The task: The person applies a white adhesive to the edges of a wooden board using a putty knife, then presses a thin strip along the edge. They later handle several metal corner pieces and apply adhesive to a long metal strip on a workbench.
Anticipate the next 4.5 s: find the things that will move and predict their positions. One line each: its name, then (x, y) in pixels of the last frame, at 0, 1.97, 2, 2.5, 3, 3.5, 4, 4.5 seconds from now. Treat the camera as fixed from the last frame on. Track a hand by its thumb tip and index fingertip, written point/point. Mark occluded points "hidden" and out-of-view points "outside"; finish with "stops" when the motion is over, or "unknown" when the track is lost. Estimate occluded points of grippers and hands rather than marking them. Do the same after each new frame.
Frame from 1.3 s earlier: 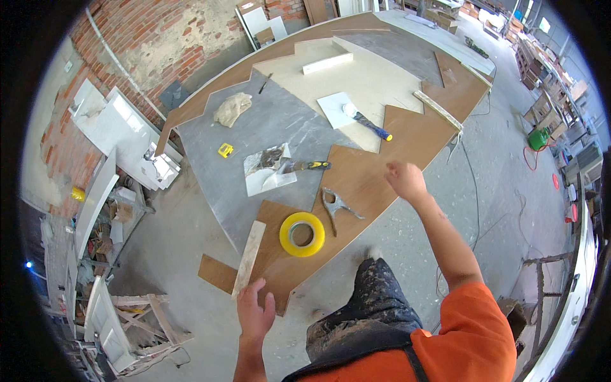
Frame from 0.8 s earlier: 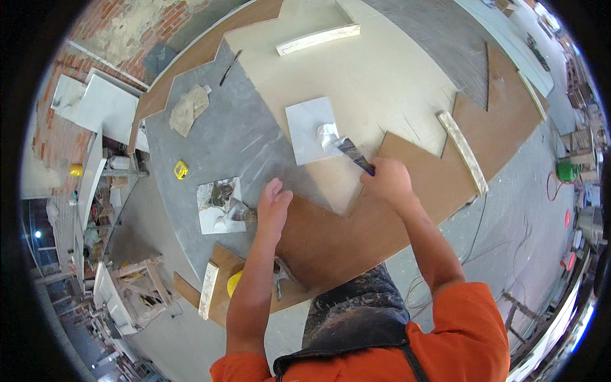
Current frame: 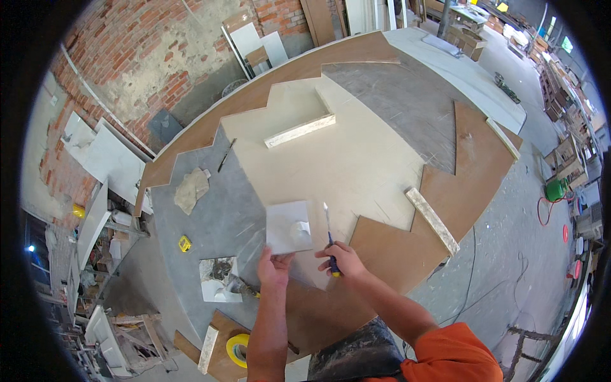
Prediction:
putty knife with blue and yellow handle: (330, 241) outside outside outside outside (371, 233) (335, 177) hidden
white tile with a blob of adhesive: (289, 226) outside outside outside outside (292, 261) (303, 194) hidden
left hand: (266, 247)/(273, 240) outside outside outside outside (273, 283)/(278, 269) (303, 286)/(308, 280) outside
right hand: (329, 247)/(325, 249) outside outside outside outside (384, 241)/(384, 234) (346, 188)/(344, 182) outside

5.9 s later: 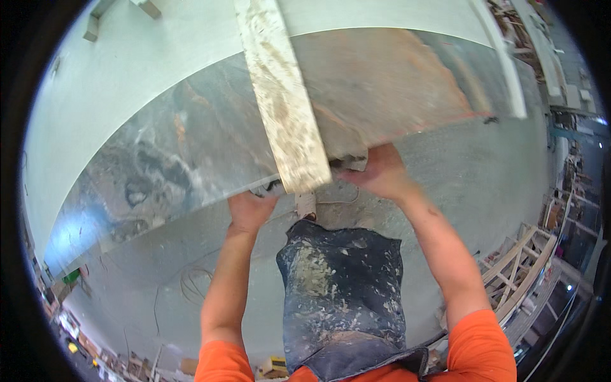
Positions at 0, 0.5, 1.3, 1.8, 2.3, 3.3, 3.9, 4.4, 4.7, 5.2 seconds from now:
bunch of metal spring clamps: (305, 178) (339, 212) (424, 300) (505, 233) (562, 284) (583, 235) (576, 227) (577, 231) (587, 231) (563, 238)
metal spring clamp: hidden hidden (518, 46) (518, 46) (518, 46) (518, 46) (469, 47) (456, 47) (480, 5) (546, 168)
left hand: (279, 189)/(253, 163) (236, 221)/(214, 199) (351, 314)/(344, 269) (467, 239)/(456, 228) (539, 279)/(532, 268) (529, 234)/(524, 225) (532, 237)/(525, 228) (541, 239)/(533, 229) (547, 238)/(538, 220) (539, 210)/(526, 207)
right hand: (346, 178)/(352, 133) (345, 181)/(341, 146) (383, 333)/(375, 267) (483, 209)/(469, 169) (450, 144)/(444, 136) (553, 234)/(517, 229) (496, 39)/(465, 21) (481, 44)/(470, 38) (505, 32)/(487, 23) (561, 186)/(532, 192)

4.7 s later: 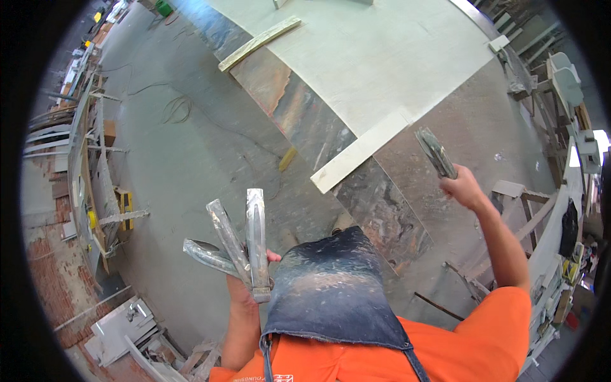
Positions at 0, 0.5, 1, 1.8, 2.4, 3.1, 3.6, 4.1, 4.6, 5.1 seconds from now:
bunch of metal spring clamps: (237, 246) (269, 233) (196, 226) (167, 230) (171, 213) (172, 208) (174, 223) (181, 224) (204, 263) (194, 334)
metal spring clamp: (436, 154) (301, 222) (216, 209) (183, 220) (181, 202) (185, 198) (188, 211) (191, 208) (199, 250) (190, 327)
white L-shaped corner piece: (361, 151) (361, 151) (367, 143) (390, 231) (346, 171) (358, 185) (367, 190) (306, 151) (195, 126) (148, 246)
stained cream L-shaped corner piece: (258, 43) (258, 43) (258, 43) (258, 43) (335, 168) hidden hidden (306, 143) (220, 113) (164, 239)
left hand: (244, 254)/(260, 244) (272, 253)/(270, 234) (208, 254)/(206, 240) (165, 243)/(178, 233) (176, 227)/(177, 215) (172, 223)/(181, 213) (175, 233)/(183, 225) (183, 231)/(191, 221) (204, 260)/(203, 255) (195, 327)/(195, 327)
right hand: (435, 187)/(434, 176) (290, 243)/(288, 246) (340, 164)/(371, 164) (366, 247)/(390, 247) (324, 185)/(342, 188) (331, 195)/(352, 204) (356, 197)/(367, 200) (313, 142)/(317, 137) (193, 119)/(193, 124) (144, 239)/(148, 242)

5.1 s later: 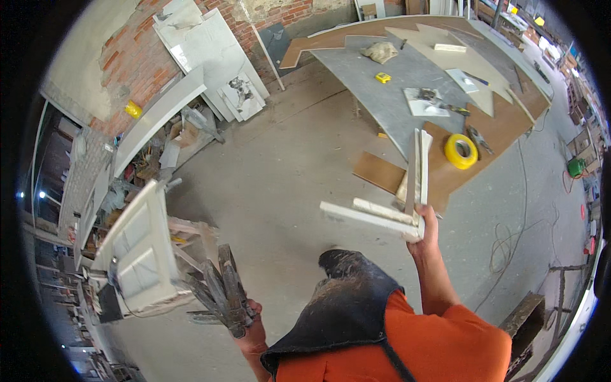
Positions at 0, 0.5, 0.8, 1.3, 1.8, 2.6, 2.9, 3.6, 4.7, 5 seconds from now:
bunch of metal spring clamps: (220, 294) (190, 151) (200, 78) (226, 45) (275, 7) outside (418, 11) (441, 39) (440, 33) (440, 33)
metal spring clamp: (232, 280) (203, 148) (212, 80) (236, 51) (281, 17) (383, 10) (421, 27) hidden hidden hidden
white L-shaped corner piece: (406, 215) (340, 115) (330, 89) (309, 51) (316, 38) (374, 35) (394, 41) (408, 46) (413, 41) (413, 41)
stained cream L-shaped corner piece: (393, 210) (337, 111) (335, 88) (316, 52) (323, 38) (382, 35) (402, 42) (411, 48) stops
left hand: (237, 308)/(235, 295) (191, 166)/(200, 160) (196, 90)/(204, 88) (226, 57)/(227, 54) (268, 14)/(275, 17) (373, 5)/(378, 6) (417, 23)/(420, 24) (438, 47)/(444, 51) (420, 32)/(429, 35) (416, 31)/(426, 35)
right hand: (421, 208)/(410, 205) (346, 106)/(339, 106) (335, 82)/(335, 85) (313, 47)/(316, 49) (315, 42)/(320, 44) (373, 40)/(375, 44) (394, 47)/(394, 51) (406, 52)/(398, 56) (480, 90)/(491, 97) (483, 93)/(487, 98)

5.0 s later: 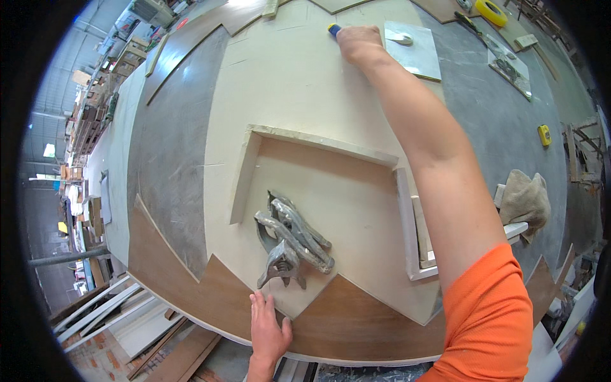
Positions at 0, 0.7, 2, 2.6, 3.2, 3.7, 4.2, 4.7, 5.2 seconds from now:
putty knife with blue and yellow handle: (342, 32) (442, 22) (442, 53) (431, 53) (454, 364) outside outside outside (500, 351)
white tile with a blob of adhesive: (413, 50) (413, 50) (409, 48) (407, 50) (370, 359) (277, 358) outside (374, 376) (413, 348)
left hand: (285, 321)/(269, 298) (285, 322)/(270, 299) (285, 320)/(274, 299) (282, 318)/(272, 297) (240, 336)/(327, 358) (227, 375)/(253, 361) outside outside/(348, 381) outside/(411, 352)
right hand: (354, 46)/(348, 42) (435, 23)/(436, 8) (420, 58)/(439, 61) (403, 75)/(431, 77) outside/(446, 350) outside outside outside (493, 350)/(496, 342)

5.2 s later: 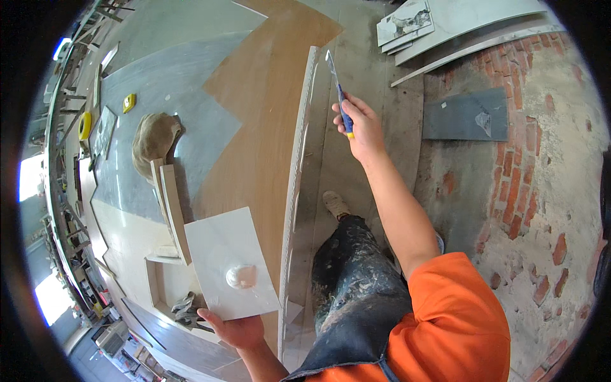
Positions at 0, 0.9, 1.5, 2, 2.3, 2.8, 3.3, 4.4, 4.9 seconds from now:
putty knife with blue and yellow handle: (340, 94) (333, 91) (293, 315) (317, 274) (342, 146) (326, 138) (336, 172) (330, 223) outside
white tile with a blob of adhesive: (232, 265) (228, 261) (226, 306) (226, 312) (231, 294) (229, 285) (231, 309) (236, 327) (239, 367)
left hand: (197, 312)/(213, 278) (192, 309)/(206, 276) (207, 347)/(215, 318) (210, 351)/(215, 325) (209, 338)/(218, 306) (203, 332)/(213, 300) (211, 352)/(218, 323) (218, 363)/(222, 340) outside/(236, 371)
right hand: (345, 103)/(339, 95) (335, 105)/(335, 97) (324, 324)/(310, 311) (345, 289)/(338, 271) (352, 158)/(344, 149) (329, 152)/(329, 143) (341, 186)/(337, 175) (327, 239)/(330, 222) outside

